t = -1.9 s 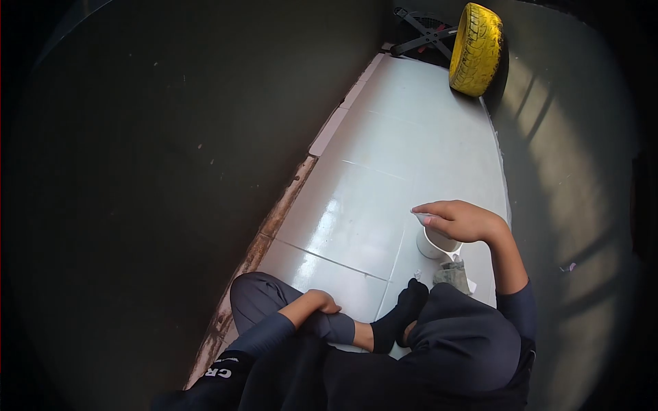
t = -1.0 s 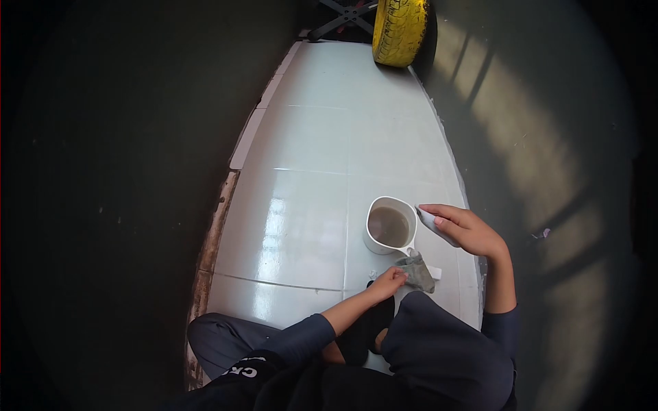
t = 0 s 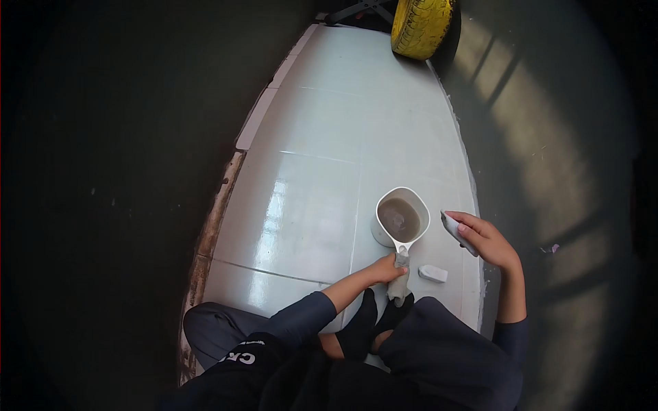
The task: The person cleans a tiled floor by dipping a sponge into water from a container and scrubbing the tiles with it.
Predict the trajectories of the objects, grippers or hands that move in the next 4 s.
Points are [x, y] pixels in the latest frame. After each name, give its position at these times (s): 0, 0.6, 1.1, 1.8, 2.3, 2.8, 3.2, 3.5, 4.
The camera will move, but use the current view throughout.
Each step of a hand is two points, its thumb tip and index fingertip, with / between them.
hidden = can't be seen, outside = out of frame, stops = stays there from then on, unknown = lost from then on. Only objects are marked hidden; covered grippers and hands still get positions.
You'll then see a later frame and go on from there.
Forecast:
white sponge: [455, 230] [413, 215] [399, 213] [405, 208] [388, 205] [369, 202] [351, 200] [334, 258] [348, 206]
left hand: [407, 268]/[398, 255] [323, 289]/[327, 279] [333, 280]/[339, 275] [339, 273]/[345, 269] [339, 276]/[346, 271] [341, 277]/[346, 276] [330, 289]/[324, 295] [327, 294]/[322, 299] [330, 291]/[330, 294]
right hand: [459, 225]/[449, 214] [419, 223]/[412, 213] [383, 218]/[397, 203] [391, 202]/[406, 202] [402, 190]/[403, 201] [407, 189]/[409, 199] [338, 210]/[353, 192] [317, 269]/[334, 246] [329, 211]/[345, 196]

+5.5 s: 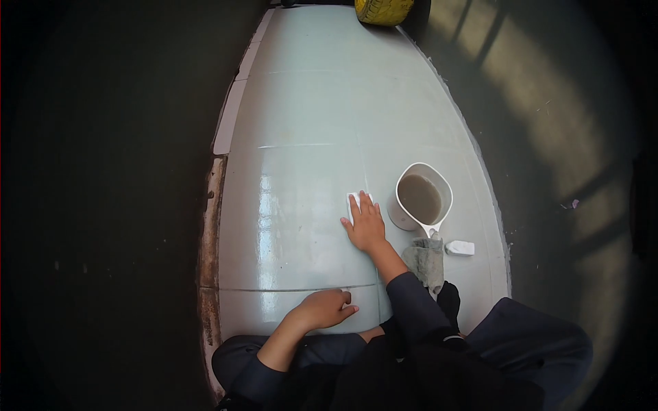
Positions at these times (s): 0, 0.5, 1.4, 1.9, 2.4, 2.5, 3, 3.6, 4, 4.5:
white sponge: [361, 207] [365, 268] [355, 265] [345, 215] [336, 219] [333, 203] [332, 268] [312, 253] [295, 227] [297, 271]
left hand: [355, 306]/[344, 302] [334, 307]/[320, 302] [332, 308]/[318, 304] [328, 304]/[315, 302] [325, 305]/[311, 302] [325, 303]/[311, 302] [322, 306]/[309, 306] [306, 300]/[296, 304] [303, 303]/[297, 302] [299, 304]/[292, 306]
right hand: [343, 219]/[353, 194] [341, 290]/[358, 253] [329, 290]/[345, 252] [317, 250]/[337, 213] [309, 241]/[328, 208] [307, 226]/[327, 195] [310, 294]/[322, 256] [296, 282]/[306, 243] [275, 253]/[287, 217] [290, 294]/[287, 259]

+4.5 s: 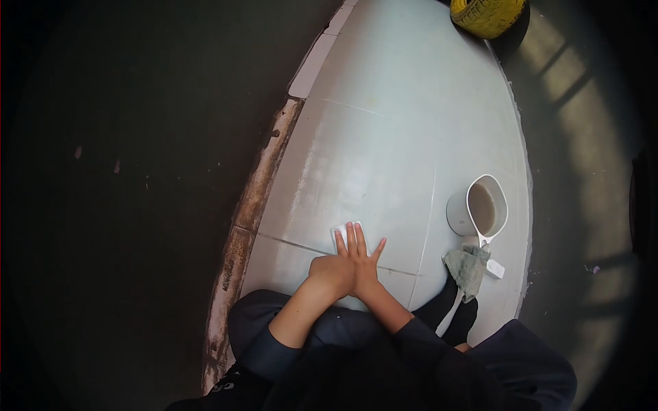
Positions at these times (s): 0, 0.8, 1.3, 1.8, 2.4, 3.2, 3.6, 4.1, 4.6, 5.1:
white sponge: [347, 238] [335, 228] [313, 174] [308, 196] [301, 224] [284, 222] [276, 202] [297, 246] [275, 221] [274, 220]
left hand: [348, 273]/[337, 273] [299, 199]/[297, 211] [266, 167]/[281, 176] [234, 172]/[249, 180] [234, 171]/[249, 179] [226, 173]/[241, 181] [231, 167]/[246, 175] [219, 174]/[235, 180] [224, 169]/[240, 177] [223, 169]/[239, 177]
right hand: [331, 260]/[341, 223] [310, 258]/[326, 216] [286, 199]/[307, 162] unknown

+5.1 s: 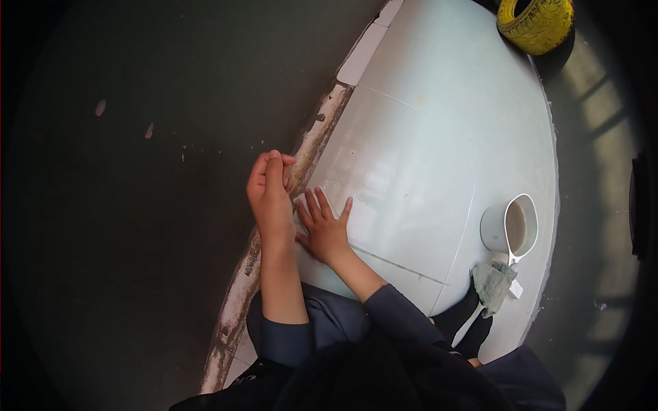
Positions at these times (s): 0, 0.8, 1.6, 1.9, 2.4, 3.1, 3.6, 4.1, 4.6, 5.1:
white sponge: [311, 209] hidden [313, 219] [314, 219] [315, 218] [360, 241] [413, 259] [357, 234] [431, 263] [369, 230]
left hand: [273, 148]/[291, 160] [273, 146]/[290, 157] [278, 148]/[294, 159] [281, 147]/[297, 160] [283, 144]/[300, 156] [314, 144]/[329, 159] [317, 147]/[332, 162] [336, 149]/[347, 165] [341, 155]/[350, 171] unknown

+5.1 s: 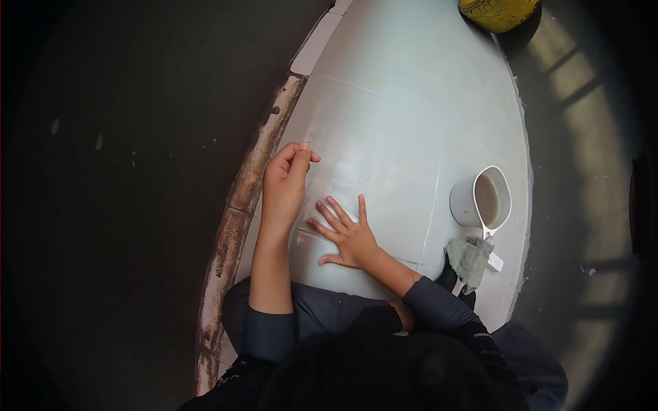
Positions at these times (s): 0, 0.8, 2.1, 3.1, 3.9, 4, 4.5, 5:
white sponge: [331, 217] [346, 219] [415, 241] [423, 244] [419, 248] [419, 247] [394, 238] [336, 224]
right hand: [322, 263]/[314, 220] [332, 261]/[334, 217] [392, 276]/[398, 237] [400, 273]/[412, 237] [394, 277]/[410, 240] [395, 275]/[410, 239] [370, 275]/[381, 232] [315, 252]/[322, 212]

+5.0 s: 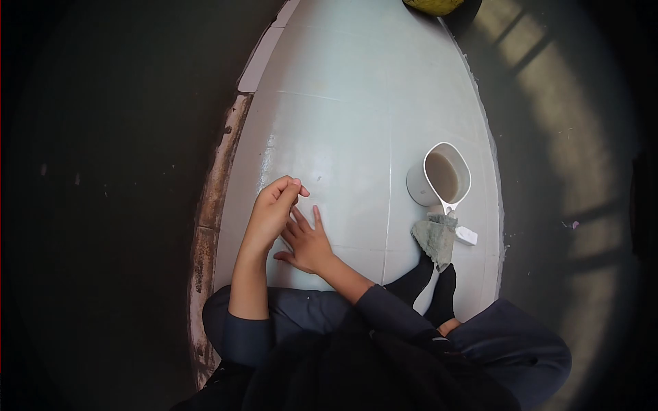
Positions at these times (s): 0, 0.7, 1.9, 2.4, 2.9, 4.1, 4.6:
white sponge: [294, 225] [396, 260] [404, 260] [391, 257] [393, 254] [381, 162] [367, 239]
left hand: [297, 178]/[306, 193] [323, 189]/[328, 206] [325, 203]/[329, 219] [327, 203]/[331, 219] [326, 202]/[330, 218] [301, 187]/[308, 204] [239, 171]/[254, 182]
right hand: [279, 254]/[279, 216] [387, 267]/[393, 248] [394, 262]/[399, 249] [380, 266]/[385, 249] [371, 267]/[388, 245] [354, 183]/[375, 152] [356, 278]/[350, 242]

